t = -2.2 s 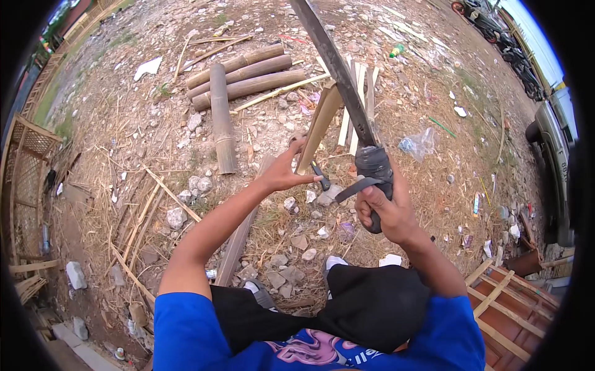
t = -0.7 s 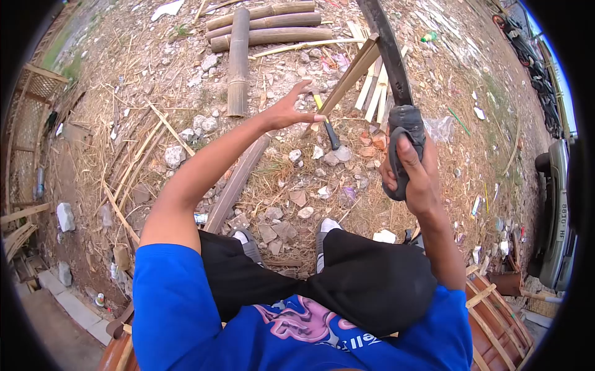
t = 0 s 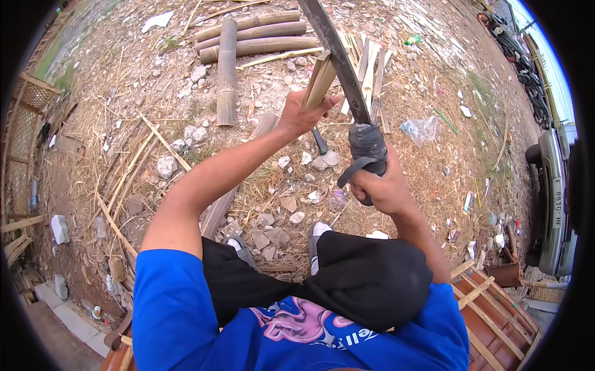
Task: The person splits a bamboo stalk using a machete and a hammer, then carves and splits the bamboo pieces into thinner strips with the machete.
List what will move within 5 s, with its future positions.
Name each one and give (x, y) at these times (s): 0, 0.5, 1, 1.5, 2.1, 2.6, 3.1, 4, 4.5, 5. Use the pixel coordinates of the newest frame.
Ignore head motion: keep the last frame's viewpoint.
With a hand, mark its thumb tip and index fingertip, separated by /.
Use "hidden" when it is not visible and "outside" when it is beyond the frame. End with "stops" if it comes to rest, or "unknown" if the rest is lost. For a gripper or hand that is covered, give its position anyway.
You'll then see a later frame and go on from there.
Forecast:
machete with black wrapped handle: (345, 72) (353, 78) (355, 86) (353, 82) (353, 66) (358, 74) (339, 73) (362, 59) (354, 68) (349, 70)
split bamboo slat: (316, 91) (321, 92) (324, 100) (324, 107) (320, 96) (324, 99) (310, 97) (327, 91) (322, 96) (317, 97)
left hand: (338, 99)/(330, 108) (340, 100)/(331, 112) (343, 112)/(333, 117) (341, 116)/(333, 121) (329, 118)/(322, 119) (325, 121)/(324, 113) (313, 121)/(312, 115) (326, 118)/(319, 109) (308, 127)/(307, 120) (305, 131)/(306, 125)
right hand: (350, 173)/(349, 145) (358, 176)/(357, 147) (365, 191)/(360, 164) (364, 200)/(364, 177) (358, 172)/(360, 151) (365, 183)/(367, 165) (374, 178)/(366, 155) (363, 159)/(368, 137) (355, 166)/(356, 151) (363, 172)/(363, 151)

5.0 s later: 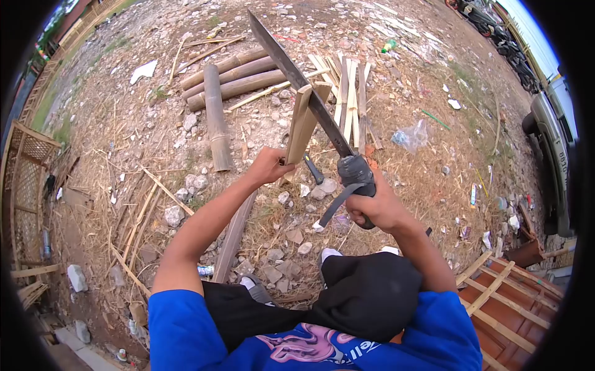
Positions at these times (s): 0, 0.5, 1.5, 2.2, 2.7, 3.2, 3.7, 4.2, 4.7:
machete with black wrapped handle: (317, 108) (326, 121) (334, 97) (294, 117) (287, 117) (290, 148) (276, 131) (280, 133) (289, 138)
split bamboo slat: (300, 133) (306, 138) (315, 122) (287, 119) (278, 115) (305, 133) (273, 104) (268, 104) (296, 106)
left hand: (294, 168)/(294, 161) (298, 169)/(296, 164) (302, 162)/(298, 154) (219, 172)/(217, 161) (219, 170)/(217, 167) (220, 177)/(216, 173) (229, 122)/(225, 125) (264, 76)/(238, 45) (155, 55)/(165, 40)
right hand: (347, 203)/(345, 183) (355, 214)/(352, 198) (356, 188)/(366, 163) (335, 178)/(336, 157) (317, 172)/(320, 150) (321, 198)/(322, 180) (300, 175)/(304, 156) (300, 172)/(305, 154) (311, 180)/(314, 167)

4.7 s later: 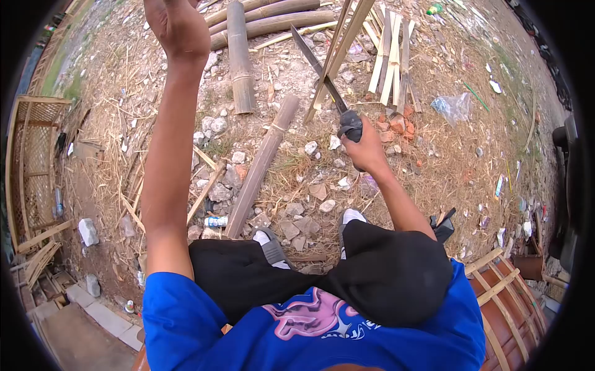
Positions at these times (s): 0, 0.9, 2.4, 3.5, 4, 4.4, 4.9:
machete with black wrapped handle: (327, 83) (330, 59) (315, 112) (318, 114) (317, 126) (320, 117) (314, 110)
split bamboo slat: (338, 48) (326, 41) (308, 52) (302, 59) (315, 62) (321, 59) (307, 52)
left hand: outside outside outside (279, 7)/(289, 1) (314, 8)/(309, 9) outside outside
right hand: (348, 135)/(353, 120) (348, 123)/(356, 106) (327, 155)/(334, 141) (343, 158)/(338, 141) (327, 161)/(329, 148) (329, 155)/(328, 140) (331, 147)/(328, 132)

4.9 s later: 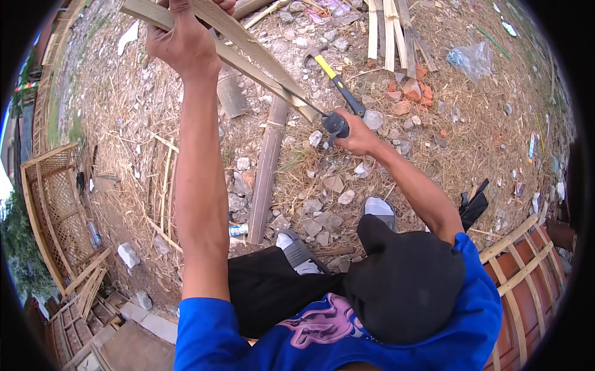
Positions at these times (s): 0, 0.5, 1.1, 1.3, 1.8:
split bamboo slat: (249, 56) (262, 67) (275, 69) (286, 71) (288, 73)
left hand: outside outside (262, 17)/(265, 20) (280, 12)/(275, 16) (287, 16)/(283, 18)
right hand: (334, 141)/(326, 123) (323, 150)/(325, 131) (326, 155)/(329, 138) (330, 148)/(332, 131) (332, 147)/(333, 132)

